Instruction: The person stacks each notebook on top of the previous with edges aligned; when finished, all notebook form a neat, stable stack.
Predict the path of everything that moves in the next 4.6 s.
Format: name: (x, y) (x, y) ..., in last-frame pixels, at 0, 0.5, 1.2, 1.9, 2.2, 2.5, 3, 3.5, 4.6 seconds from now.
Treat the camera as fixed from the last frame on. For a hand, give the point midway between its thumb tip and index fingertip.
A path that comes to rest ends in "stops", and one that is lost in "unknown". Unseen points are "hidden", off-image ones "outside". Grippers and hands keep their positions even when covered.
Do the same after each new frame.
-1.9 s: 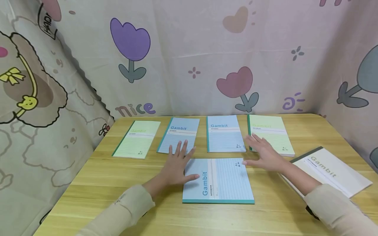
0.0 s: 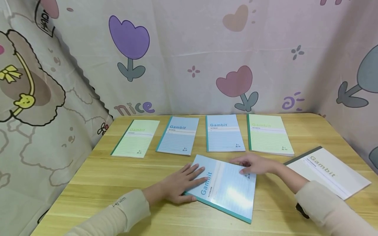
blue Gambit notebook: (222, 186) (227, 183) (227, 157) (227, 134) (228, 128) (226, 124) (224, 129) (224, 131) (224, 132)
left hand: (199, 190) (196, 179) (190, 152) (207, 152) (207, 143) (207, 137) (206, 140) stops
right hand: (231, 169) (238, 166) (244, 147) (243, 137) (243, 132) (241, 129) (237, 133) (236, 135) (235, 140)

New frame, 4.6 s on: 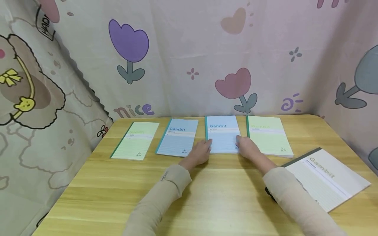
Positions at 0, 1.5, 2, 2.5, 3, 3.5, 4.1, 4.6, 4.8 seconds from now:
blue Gambit notebook: (178, 137) (178, 137) (178, 137) (180, 137) (181, 137) (180, 137) (181, 137) (191, 133) (197, 131)
left hand: (208, 143) (154, 140) (155, 142) (160, 143) (160, 144) (158, 140) (159, 143) (170, 142) (176, 140)
right hand: (234, 141) (192, 143) (185, 146) (185, 147) (185, 150) (186, 148) (191, 144) (203, 138) (210, 137)

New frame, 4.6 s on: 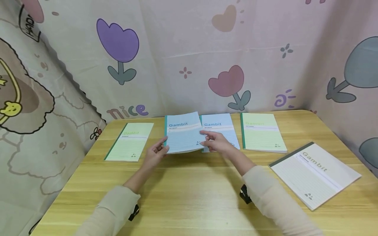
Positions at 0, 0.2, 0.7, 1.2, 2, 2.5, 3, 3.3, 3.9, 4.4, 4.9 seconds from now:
blue Gambit notebook: (184, 132) (191, 130) (207, 126) (217, 126) (218, 130) stops
left hand: (164, 143) (170, 140) (187, 135) (199, 134) (203, 138) (203, 139) (204, 141) (208, 134) (234, 132) (248, 139) (249, 143)
right hand: (197, 137) (204, 136) (221, 133) (231, 133) (232, 137) (231, 139) (231, 140) (239, 132) (268, 128) (279, 134) (280, 139)

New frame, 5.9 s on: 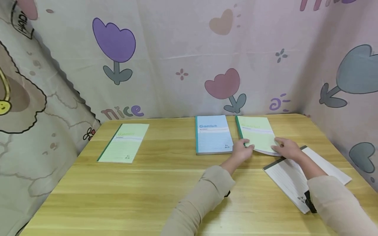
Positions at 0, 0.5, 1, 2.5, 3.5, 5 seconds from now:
green Gambit notebook: (257, 134) (258, 134) (259, 136) (232, 130) (215, 131) (215, 132)
left hand: (249, 143) (245, 139) (244, 139) (213, 137) (198, 141) (208, 143)
right hand: (272, 143) (273, 141) (276, 142) (247, 136) (228, 137) (248, 135)

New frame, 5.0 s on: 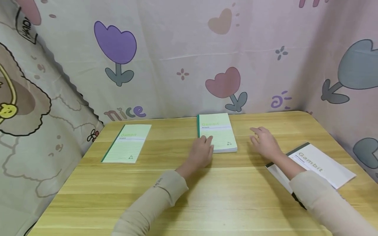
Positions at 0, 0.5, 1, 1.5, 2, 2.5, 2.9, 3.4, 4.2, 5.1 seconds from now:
white Gambit notebook: (312, 168) (312, 168) (311, 172) (310, 173) (302, 169) (291, 165) (283, 163) (275, 160) (264, 155) (266, 155)
left hand: (209, 142) (245, 163) (271, 182) (275, 183) (272, 187) (263, 187) unknown
right hand: (249, 133) (280, 140) (299, 151) (303, 155) (289, 149) (276, 146) (268, 143) (259, 142) (246, 141) (282, 144)

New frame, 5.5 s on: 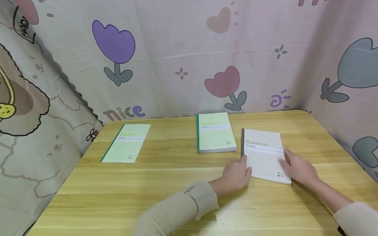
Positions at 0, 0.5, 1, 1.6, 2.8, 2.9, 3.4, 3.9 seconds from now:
white Gambit notebook: (265, 155) (264, 155) (266, 153) (265, 149) (237, 125) (233, 123) (220, 123) (216, 128)
left hand: (245, 165) (247, 164) (247, 160) (243, 151) (214, 134) (211, 133) (200, 134) (197, 138)
right hand: (282, 156) (278, 162) (278, 161) (279, 158) (251, 130) (247, 129) (233, 128) (227, 132)

